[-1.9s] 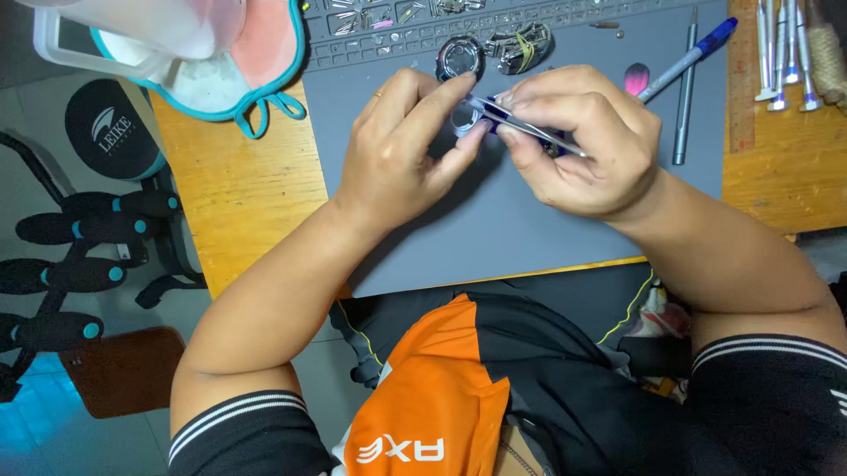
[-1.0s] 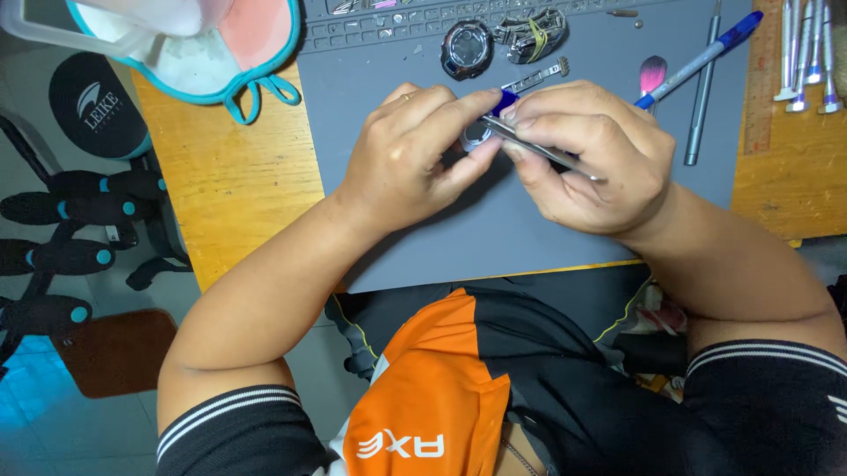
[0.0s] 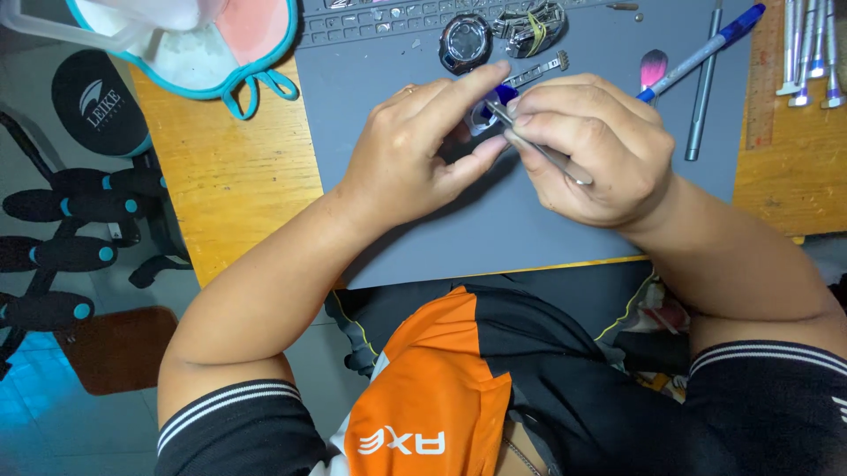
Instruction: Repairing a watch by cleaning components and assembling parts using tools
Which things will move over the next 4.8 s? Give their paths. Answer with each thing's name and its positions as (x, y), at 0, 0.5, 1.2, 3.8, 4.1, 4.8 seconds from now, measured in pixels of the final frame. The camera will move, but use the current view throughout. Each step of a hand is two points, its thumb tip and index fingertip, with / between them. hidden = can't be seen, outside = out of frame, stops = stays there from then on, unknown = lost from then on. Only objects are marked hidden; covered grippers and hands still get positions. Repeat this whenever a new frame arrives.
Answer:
metal tweezers: (540, 144) (513, 156) (474, 134) hidden hidden outside
purple and white watch spacer plate: (482, 116) (495, 83) (494, 58) hidden hidden outside
left hand: (503, 137)/(502, 74) (485, 119)/(486, 165) (479, 112)/(492, 137) outside unknown
right hand: (509, 131)/(523, 123) (519, 146)/(504, 131) (567, 102)/(583, 55) unknown

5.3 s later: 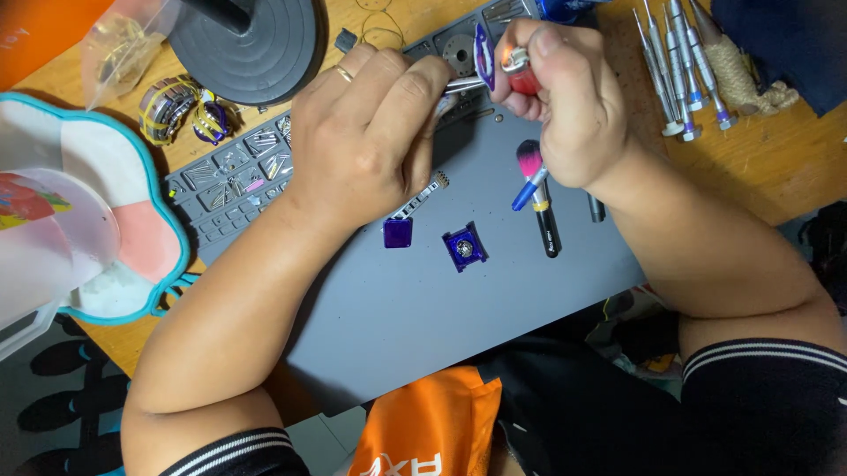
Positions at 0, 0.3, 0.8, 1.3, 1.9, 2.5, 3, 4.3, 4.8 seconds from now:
left hand: (423, 80)/(440, 75) (426, 80)/(440, 73) (408, 75)/(431, 58) (414, 72)/(431, 55) (421, 71)/(436, 56) (420, 72)/(436, 68) (426, 74)/(438, 72) stops
right hand: (539, 37)/(499, 95) (531, 45)/(496, 83) (538, 44)/(515, 87) (539, 33)/(517, 73) (529, 41)/(517, 76) (536, 37)/(530, 69) (539, 38)/(531, 57) unknown

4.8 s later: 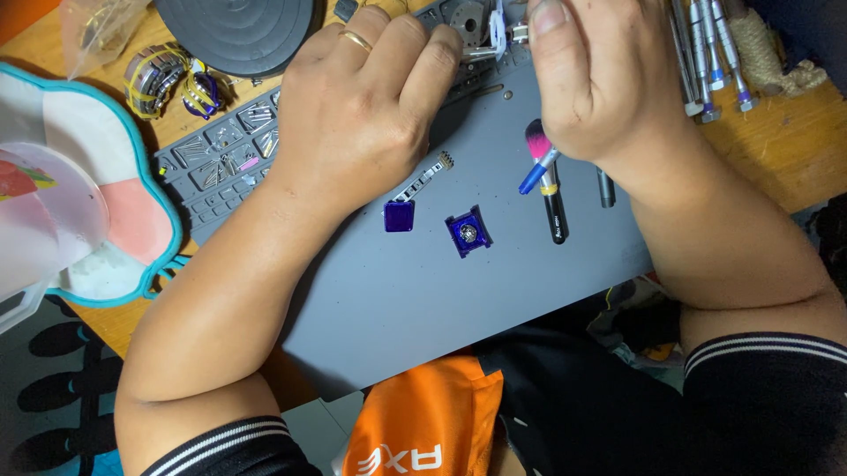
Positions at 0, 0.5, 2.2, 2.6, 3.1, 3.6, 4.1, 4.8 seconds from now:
metal tweezers: (475, 54) (476, 51) (438, 33) (430, 226) (423, 393) (451, 452) (463, 391) (446, 386)
purple and white watch spacer plate: (499, 29) (501, 24) (470, 18) (442, 192) (417, 348) (457, 431) (468, 378) (460, 347)
red lighter: hidden hidden (544, 6) (520, 52) hidden hidden hidden hidden
left hand: (443, 38)/(439, 42) (423, 39)/(442, 34) (394, 40)/(427, 22) (356, 130)/(340, 168) (419, 389)/(446, 368) (451, 474)/(473, 442) (465, 373)/(425, 428) (448, 372)/(455, 380)

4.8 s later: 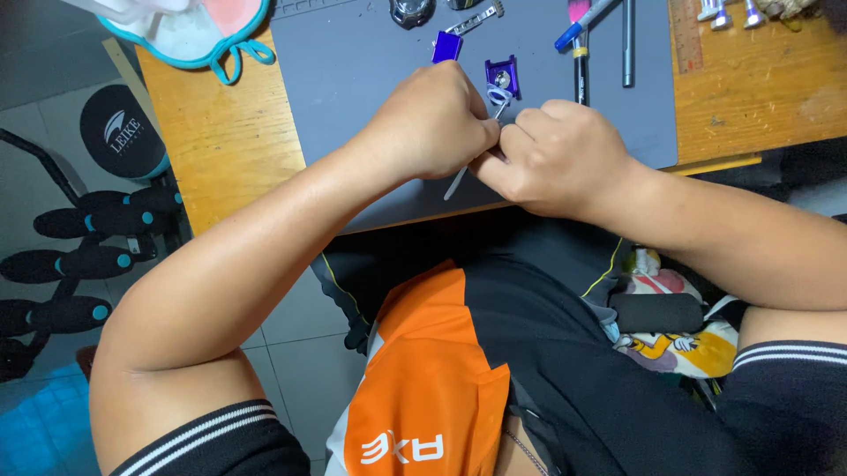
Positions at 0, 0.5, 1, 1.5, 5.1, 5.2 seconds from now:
metal tweezers: (474, 152) (508, 141) (551, 76) (543, 112) hidden (533, 50)
purple and white watch spacer plate: (499, 97) (517, 83) (518, 32) (512, 43) (507, 71) (503, 66)
left hand: (481, 129)/(482, 154) (496, 95)/(462, 145) (491, 123)/(455, 86) (507, 88)/(491, 39) (509, 92)/(515, 37) (504, 91)/(517, 34)
right hand: (507, 135)/(509, 166) (523, 108)/(504, 118) (528, 47)/(528, 50) (529, 42)/(523, 62) unknown

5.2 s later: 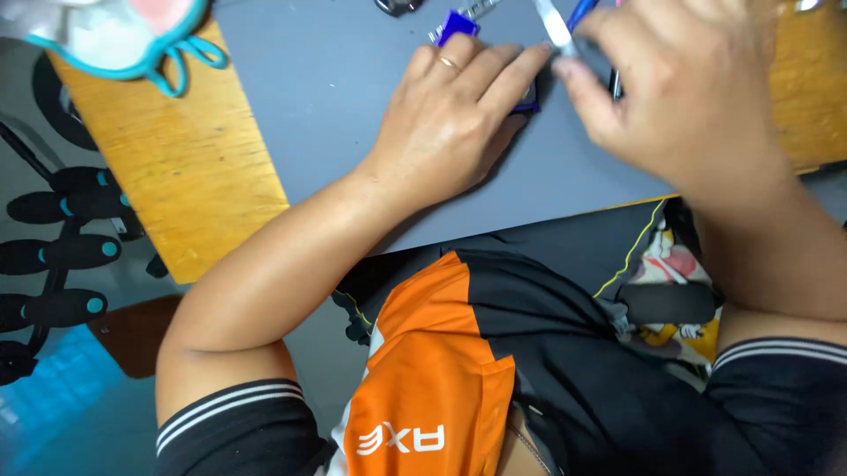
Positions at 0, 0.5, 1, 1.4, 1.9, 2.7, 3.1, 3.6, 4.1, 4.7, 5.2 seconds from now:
metal tweezers: (556, 29) (552, 60) stops
purple and white watch spacer plate: (521, 85) (489, 80) (447, 32) (444, 4) (442, 22) (443, 15) (440, 16) (436, 19) (437, 21) (434, 7) (459, 99)
purple watch case: (527, 98) (491, 81) (447, 27) outside (445, 14) (442, 6) (443, 4) (435, 10) (436, 10) (433, 4) (460, 99)
left hand: (520, 111)/(541, 44) (518, 90)/(489, 30) (436, 34)/outside (430, 32)/outside (440, 43)/(434, 26) (439, 38)/(431, 6) (441, 44)/outside (425, 35)/(426, 13) (432, 43)/(424, 9) (431, 38)/outside (456, 111)/(458, 81)
right hand: (567, 60)/(592, 36) (513, 46)/(493, 22) (470, 22)/outside (469, 14)/outside (466, 32)/(457, 16) (459, 41)/outside (458, 24)/outside (455, 38)/(440, 0) (456, 44)/outside outside (467, 41)/outside

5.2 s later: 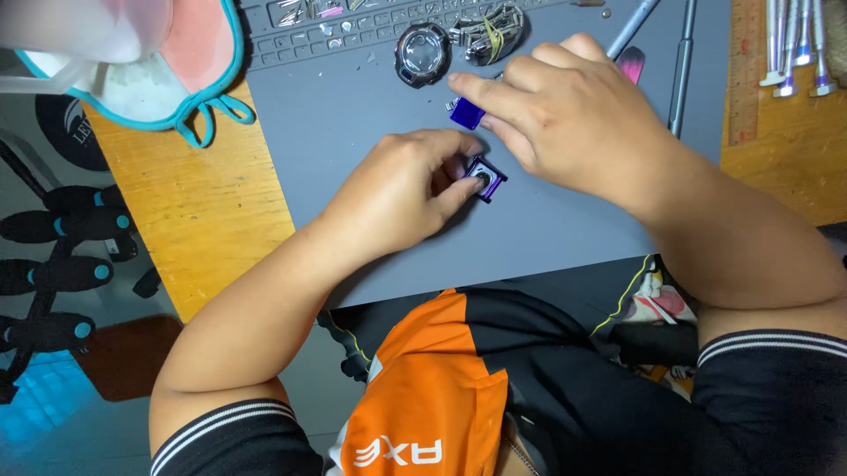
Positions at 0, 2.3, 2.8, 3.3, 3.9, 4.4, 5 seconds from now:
purple and white watch spacer plate: (483, 178) (469, 219) hidden hidden hidden hidden hidden
purple watch case: (484, 178) (469, 219) hidden hidden hidden hidden hidden
purple square case back: (467, 112) (460, 139) (468, 214) hidden hidden hidden hidden
dark blue cleaning cloth: hidden hidden (532, 155) (447, 155) (507, 140) (459, 144) (463, 160)
left hand: (478, 185)/(480, 159) (456, 173)/(470, 117) (480, 231)/(466, 183) (473, 200)/(445, 125) (408, 113)/(414, 50) (363, 97)/(416, 108) (411, 160)/(433, 124)

